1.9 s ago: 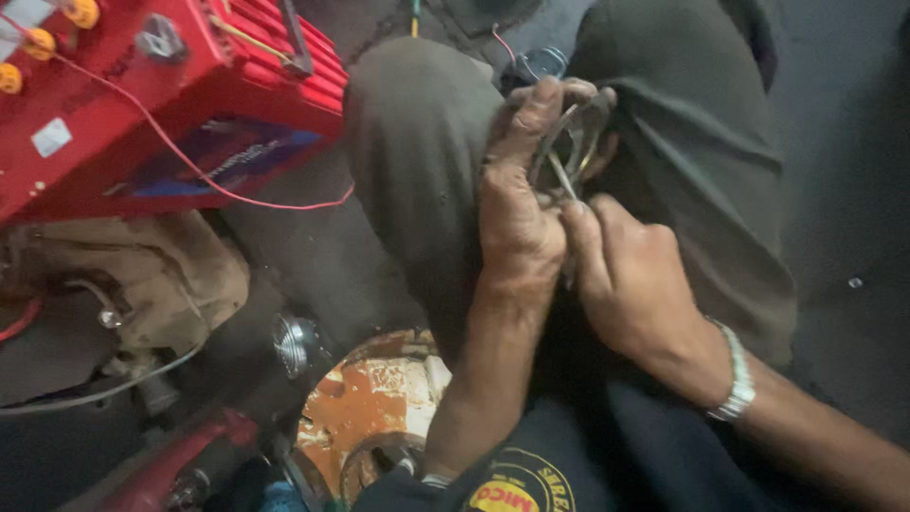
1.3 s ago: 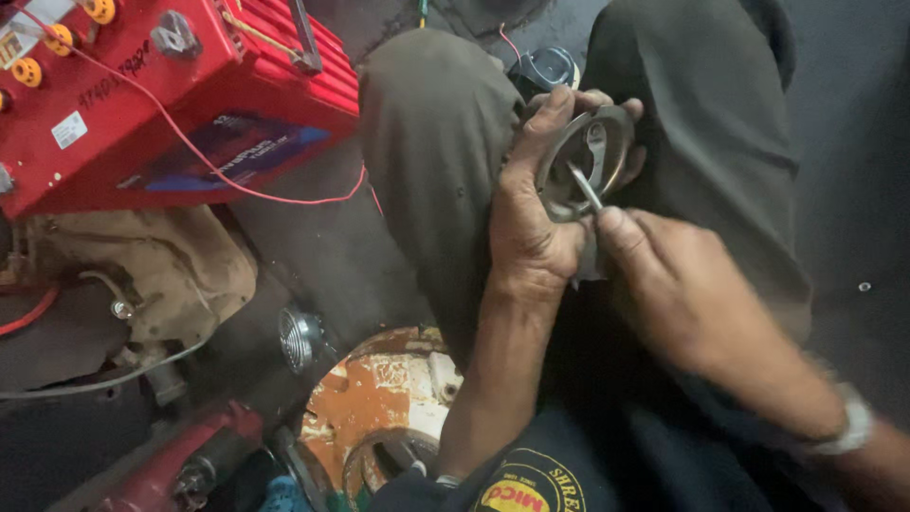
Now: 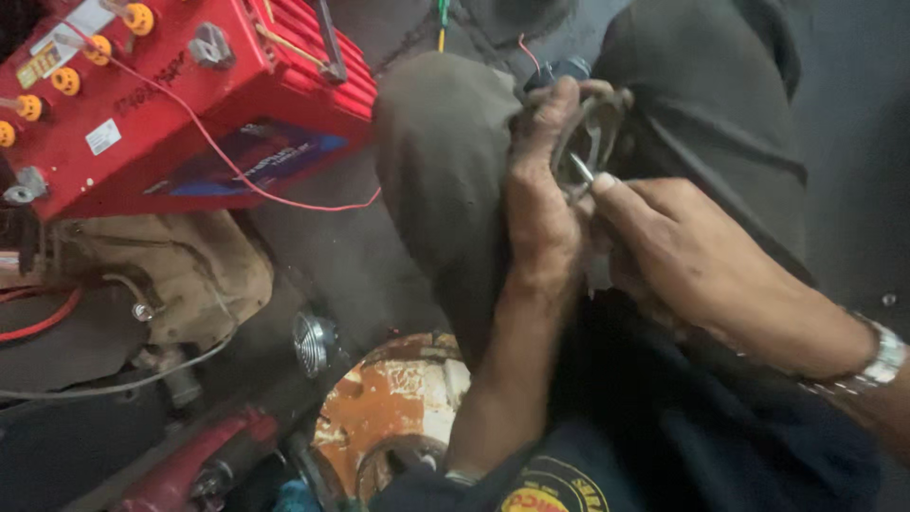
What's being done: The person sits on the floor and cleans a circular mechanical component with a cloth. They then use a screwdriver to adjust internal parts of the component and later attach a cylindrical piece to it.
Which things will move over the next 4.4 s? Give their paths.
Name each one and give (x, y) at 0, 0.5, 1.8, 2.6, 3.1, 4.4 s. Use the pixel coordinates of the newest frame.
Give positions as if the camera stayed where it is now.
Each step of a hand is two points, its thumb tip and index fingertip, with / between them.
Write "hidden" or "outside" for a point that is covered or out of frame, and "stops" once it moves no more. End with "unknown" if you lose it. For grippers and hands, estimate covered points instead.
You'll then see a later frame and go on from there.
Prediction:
round metal horn housing: (583, 142) (579, 134) (588, 143) (561, 136) (569, 148) (540, 114)
green-handled screwdriver: (594, 183) (583, 182) (628, 232) (622, 179) (634, 197) (600, 169)
left hand: (554, 85)/(595, 101) (545, 80)/(576, 83) (561, 91)/(583, 102) (523, 82)/(546, 78) (532, 87)/(567, 90) (491, 62)/(520, 68)
right hand: (596, 187)/(598, 251) (585, 186)/(597, 221) (643, 201)/(624, 249) (631, 212)/(652, 155) (635, 227)/(645, 215) (626, 180)/(631, 164)

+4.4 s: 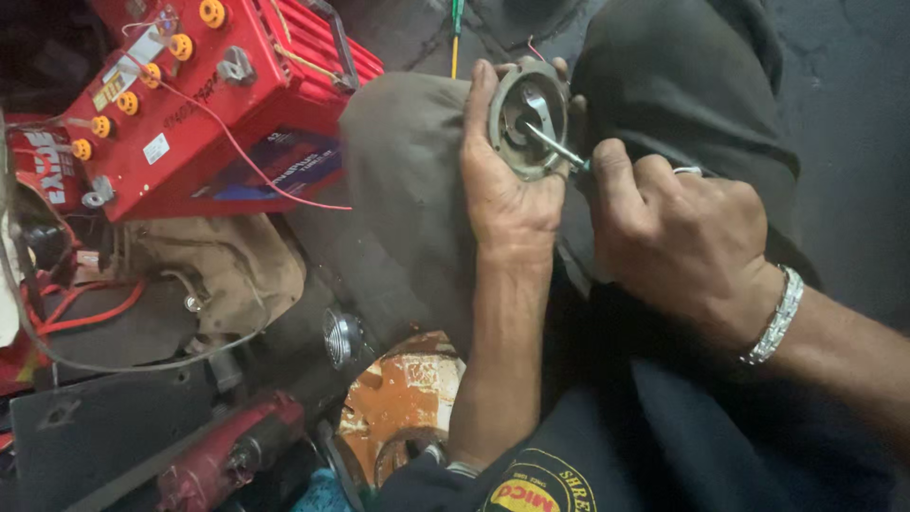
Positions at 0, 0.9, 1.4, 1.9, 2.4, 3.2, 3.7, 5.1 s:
round metal horn housing: (529, 119) (544, 145) (544, 140) (538, 138) (558, 154) (562, 151) (543, 150) (545, 146)
green-handled screwdriver: (586, 166) (595, 189) (599, 176) (633, 162) (680, 170) (609, 216) (624, 185) (609, 194)
left hand: (481, 76)/(506, 79) (485, 114)/(516, 118) (484, 107)/(507, 113) (474, 107)/(501, 110) (496, 114)/(521, 118) (500, 125)/(531, 123) (478, 130)/(511, 142) (483, 125)/(516, 133)
right hand: (611, 176)/(615, 160) (599, 210)/(618, 194) (604, 212)/(619, 185) (669, 205)/(614, 163) (670, 206)/(673, 130) (601, 232)/(651, 259) (640, 222)/(680, 167) (606, 227)/(668, 252)

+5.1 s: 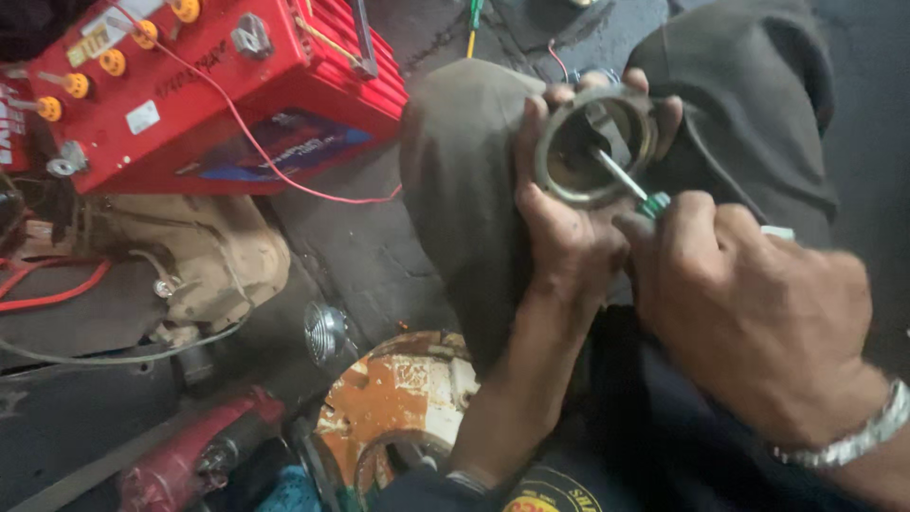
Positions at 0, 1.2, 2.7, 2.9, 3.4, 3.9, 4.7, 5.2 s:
round metal horn housing: (594, 146) (609, 139) (605, 121) (618, 129) (623, 131) (622, 131) (634, 134) (637, 132)
green-handled screwdriver: (654, 206) (686, 193) (697, 129) (709, 158) (680, 196) (709, 167) (737, 166) (709, 193)
left hand: (531, 114)/(568, 128) (547, 102)/(598, 70) (546, 72)/(610, 59) (556, 77)/(618, 61) (555, 84)/(626, 70) (551, 93)/(626, 82) (564, 101)/(636, 94) (571, 105)/(642, 97)
right hand: (644, 239)/(708, 273) (675, 241)/(744, 226) (778, 146)/(746, 100) (729, 210)/(767, 136) (654, 225)/(729, 253) (725, 215)/(785, 189) (751, 209)/(777, 170) (690, 225)/(768, 246)

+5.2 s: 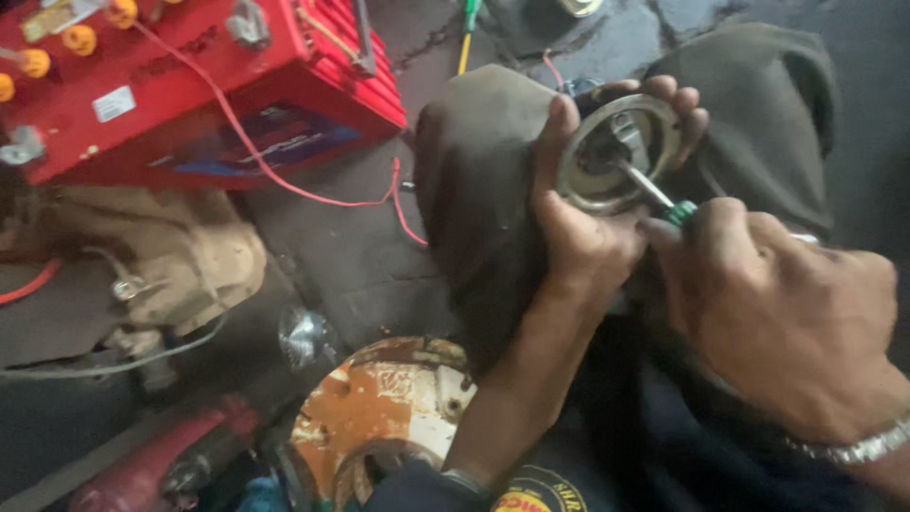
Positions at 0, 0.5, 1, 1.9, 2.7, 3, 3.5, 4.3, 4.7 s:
round metal horn housing: (619, 154) (610, 149) (622, 157) (617, 166) (623, 165) (621, 162) (611, 169) (612, 173) (614, 183)
green-handled screwdriver: (681, 215) (695, 186) (719, 198) (701, 198) (715, 193) (722, 191) (718, 188) (709, 228) (708, 223)
left hand: (558, 123)/(624, 122) (547, 116)/(616, 116) (554, 123)/(624, 126) (546, 134)/(617, 136) (555, 142)/(618, 143) (557, 142)/(616, 146) (544, 145)/(628, 118) (531, 160)/(591, 156) (578, 148)/(622, 135)
right hand: (663, 244)/(731, 267) (691, 222)/(753, 191) (707, 237)/(756, 218) (686, 237)/(731, 227) (707, 227)/(718, 201) (716, 222)/(731, 200) (719, 221)/(756, 231) (699, 259)/(717, 232) (696, 244)/(712, 228)

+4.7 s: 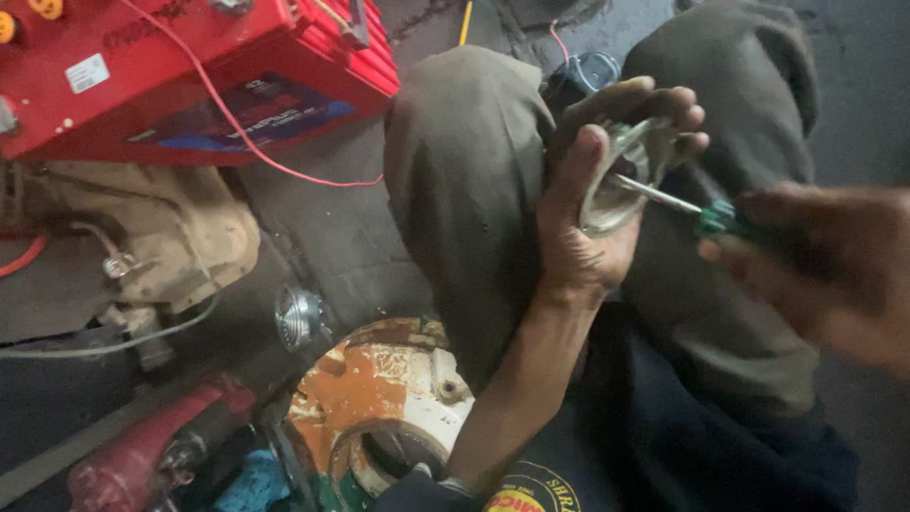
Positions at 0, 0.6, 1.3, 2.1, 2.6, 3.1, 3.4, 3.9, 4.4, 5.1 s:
round metal horn housing: (623, 175) (616, 148) (592, 126) (609, 162) (609, 182) (622, 172) (614, 170) (629, 165) (614, 164) (629, 163)
green-handled screwdriver: (717, 218) (689, 172) (717, 86) (698, 142) (688, 171) (720, 141) (751, 135) (657, 178) (635, 167) (655, 168)
left hand: (586, 137)/(634, 124) (594, 126)/(620, 95) (570, 82)/(595, 56) (537, 111)/(594, 60) (568, 104)/(635, 132) (569, 104)/(656, 130) (572, 105)/(650, 131) (575, 111)/(613, 113) (572, 122)/(619, 127) (597, 105)/(637, 119)
right hand: (703, 240)/(719, 222) (697, 214)/(742, 206) (671, 117)/(683, 82) (742, 97)/(819, 40) (803, 142)/(817, 83) outside/(907, 141) outside outside/(835, 126) (779, 187)/(717, 140) (859, 220)/(765, 193)

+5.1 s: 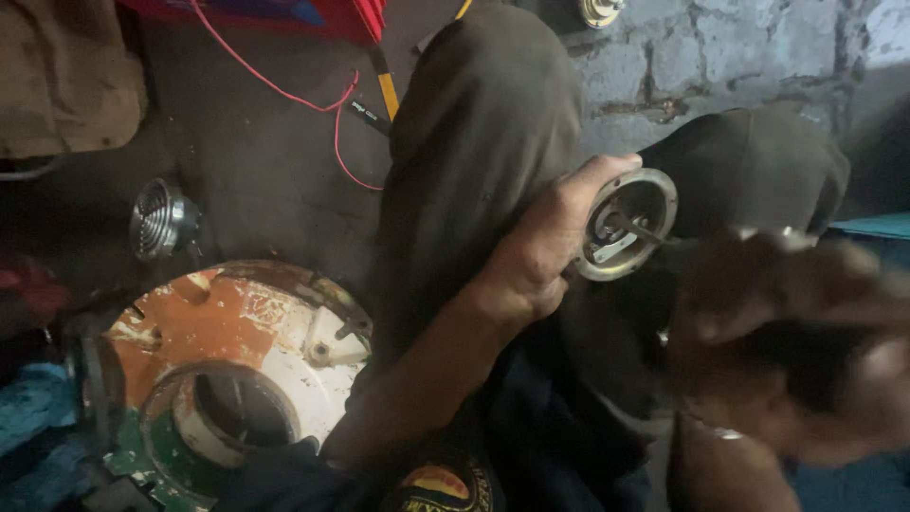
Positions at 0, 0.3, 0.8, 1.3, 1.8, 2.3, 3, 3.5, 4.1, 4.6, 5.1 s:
round metal horn housing: (624, 223) (628, 206) (639, 183) (548, 190) (502, 197) (495, 194) (493, 191) (495, 193) (490, 192) stops
green-handled screwdriver: (675, 252) (674, 281) (758, 349) (610, 222) (531, 217) (520, 206) (517, 209) (512, 203) (517, 192) (523, 190) (505, 183)
left hand: (625, 157)/(651, 188) (660, 160)/(646, 180) (635, 181)/(653, 146) (557, 133)/(575, 155) (521, 168)/(524, 182) (512, 176)/(510, 166) (499, 169)/(517, 163) (500, 179)/(517, 175) stops
right hand: (820, 376)/(760, 320) (776, 431)/(747, 377) (875, 410)/(803, 346) (612, 219)/(625, 185) (519, 215)/(531, 206) (520, 205)/(534, 187) (503, 208)/(535, 185) (506, 204)/(516, 198) (509, 193)/(522, 195) (516, 175)/(518, 182) (488, 196)/(501, 188)

